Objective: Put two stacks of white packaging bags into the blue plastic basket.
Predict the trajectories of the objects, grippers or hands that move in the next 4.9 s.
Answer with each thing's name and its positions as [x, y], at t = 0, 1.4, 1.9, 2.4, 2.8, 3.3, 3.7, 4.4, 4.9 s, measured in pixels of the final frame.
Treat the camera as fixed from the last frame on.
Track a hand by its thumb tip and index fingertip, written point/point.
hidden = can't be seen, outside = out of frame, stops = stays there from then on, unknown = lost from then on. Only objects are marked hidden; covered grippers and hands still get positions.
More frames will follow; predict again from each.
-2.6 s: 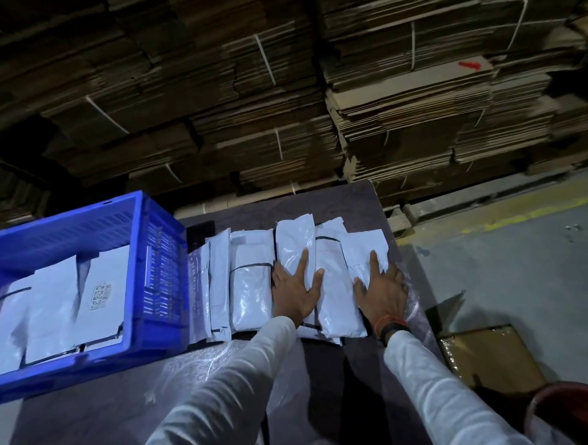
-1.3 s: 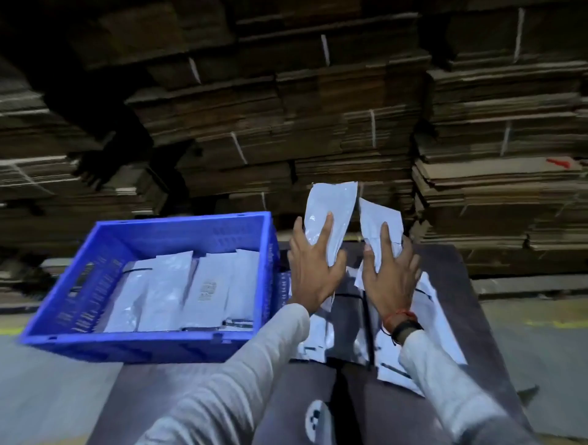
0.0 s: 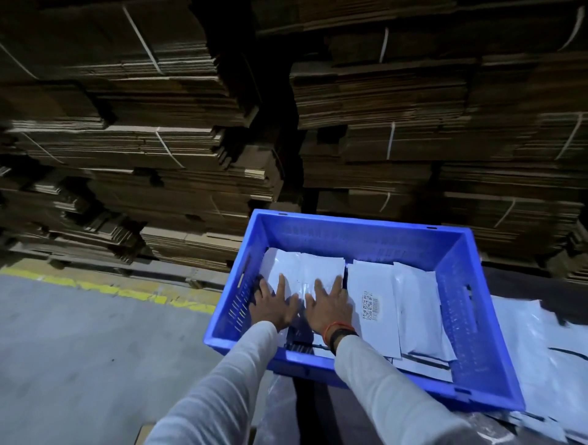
white packaging bag: hidden hidden outside outside outside outside outside [402, 274] [376, 300]
white packaging bag: outside outside outside outside outside outside outside [471, 281] [433, 303]
left hand: [296, 293]/[279, 273] outside outside outside outside outside outside [433, 284]/[403, 245] [397, 308]/[374, 277]
right hand: [307, 295]/[318, 278] outside outside outside outside outside outside [452, 290]/[470, 258] [416, 305]/[432, 285]

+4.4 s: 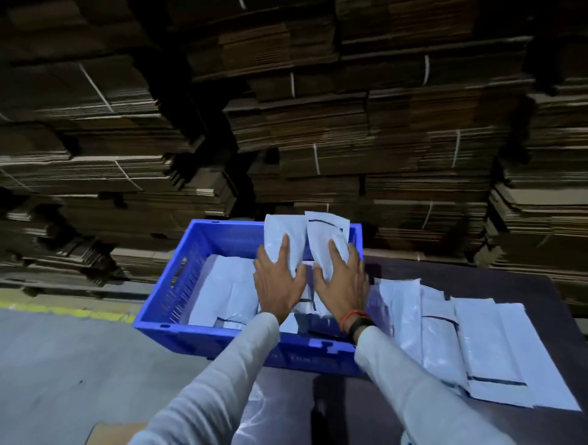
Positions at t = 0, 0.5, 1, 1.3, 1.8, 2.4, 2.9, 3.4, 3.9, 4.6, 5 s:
white packaging bag: [285, 257] [288, 287] [289, 294] stops
white packaging bag: [329, 257] [326, 284] [328, 297] stops
white packaging bag: [405, 319] [405, 319] [405, 319] [405, 319] [405, 319] [412, 323] [408, 324] [428, 329] [428, 329] [402, 247] [261, 253]
white packaging bag: [442, 339] [442, 339] [442, 339] [442, 339] [442, 339] [447, 342] [456, 340] [486, 342] [491, 344] [442, 265] [319, 255]
left hand: [302, 261]/[284, 235] [300, 290]/[286, 268] [303, 273]/[289, 256] [362, 249]/[345, 228] [434, 301]/[405, 278] [435, 330]/[409, 302] [427, 327]/[400, 300] [448, 338]/[426, 309] [444, 334]/[434, 301] [423, 254]/[405, 217] [271, 254]/[258, 224]
right hand: [317, 265]/[334, 241] [311, 285]/[328, 270] [312, 281]/[328, 264] [376, 272]/[385, 251] [480, 313]/[492, 292] [454, 344]/[463, 325] [445, 344]/[477, 317] [464, 353]/[506, 325] [473, 351]/[505, 323] [419, 270]/[458, 245] [298, 260]/[331, 229]

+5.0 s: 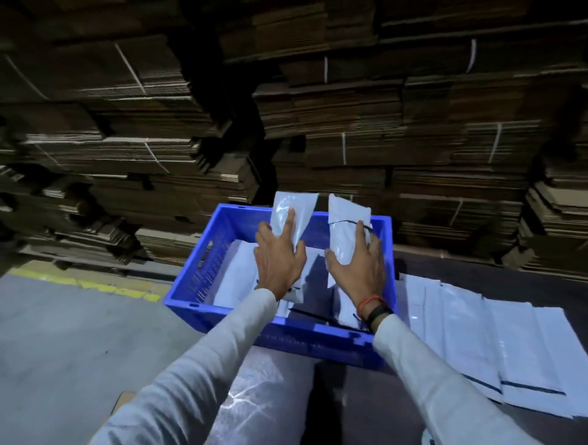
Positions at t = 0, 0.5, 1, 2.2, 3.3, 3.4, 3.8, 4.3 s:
white packaging bag: [289, 240] [235, 272] [239, 275] [231, 269] stops
white packaging bag: [349, 246] [273, 273] [266, 277] stops
white packaging bag: [524, 353] [524, 353] [524, 353] [524, 353] [523, 333] [524, 330] [511, 306] [387, 222]
white packaging bag: [565, 353] [565, 353] [565, 353] [565, 353] [566, 353] [562, 352] [562, 327] [437, 224]
left hand: [300, 241]/[289, 210] [240, 264]/[230, 243] [244, 263]/[231, 246] [518, 302]/[486, 271] [551, 329]/[536, 301] [548, 326]/[540, 297] [535, 304]/[525, 271] [403, 220]/[386, 187]
right hand: [328, 249]/[364, 220] [253, 268]/[285, 246] [248, 279]/[273, 253] [545, 324]/[569, 302] [547, 370]/[571, 352] [550, 378]/[569, 352] [567, 335]/[577, 323] [430, 232]/[451, 210]

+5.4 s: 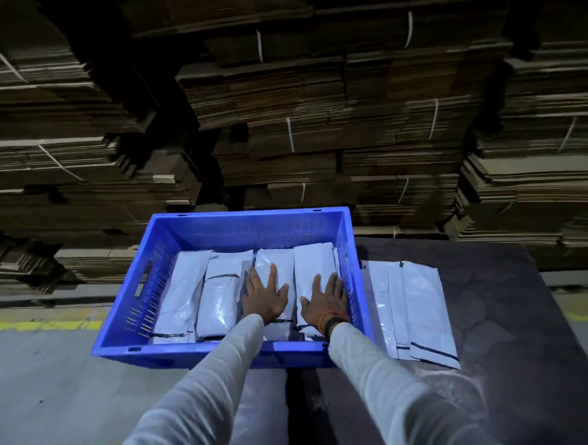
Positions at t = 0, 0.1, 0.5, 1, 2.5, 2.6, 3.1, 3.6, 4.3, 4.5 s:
white packaging bag: [379, 307] [379, 307] [379, 307] [378, 308] [392, 315] [408, 302] [386, 219] [181, 270] [184, 289] [182, 291]
white packaging bag: [428, 312] [428, 312] [428, 312] [436, 314] [480, 322] [485, 313] [423, 219] [255, 262] [215, 290] [214, 291]
left hand: [286, 283]/[271, 263] [287, 281]/[270, 261] [350, 232]/[328, 209] [423, 284]/[394, 265] [422, 310]/[408, 280] [440, 302]/[426, 269] [414, 219]/[395, 173] [203, 266]/[185, 238] [182, 287]/[172, 280] [181, 275]/[168, 264]
right hand: [303, 295]/[321, 273] [303, 296]/[324, 273] [366, 256]/[374, 226] [440, 294]/[454, 274] [477, 322]/[491, 302] [486, 312]/[497, 293] [418, 227]/[438, 197] [239, 264]/[259, 235] [202, 304]/[213, 276] [223, 290]/[230, 266]

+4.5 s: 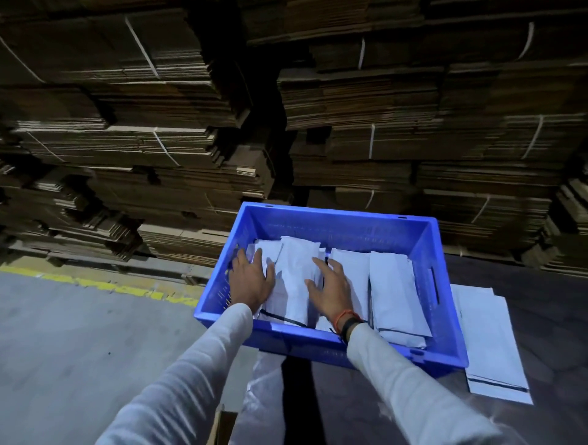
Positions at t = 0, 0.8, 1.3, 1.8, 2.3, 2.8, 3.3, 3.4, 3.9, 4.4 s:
white packaging bag: [489, 347] [489, 347] [489, 347] [500, 343] [498, 345] [513, 343] [563, 263] [523, 259] [362, 276] [347, 289]
white packaging bag: [493, 338] [493, 338] [489, 336] [512, 342] [563, 364] [570, 363] [575, 321] [565, 302] [417, 255] [392, 291]
left hand: [270, 261]/[258, 249] [530, 286]/[508, 255] [511, 332]/[469, 305] [528, 329]/[480, 301] [537, 352]/[484, 312] [558, 343]/[513, 301] outside/[556, 216] [557, 254]/[512, 212] [390, 263]/[356, 235] [372, 290]/[346, 262]
right hand: [308, 281]/[315, 259] [513, 309]/[520, 286] [503, 350]/[507, 325] [545, 351]/[542, 331] [578, 358]/outside [567, 369]/outside [575, 323]/outside [570, 304]/outside [413, 258]/[437, 237] [377, 293]/[397, 277]

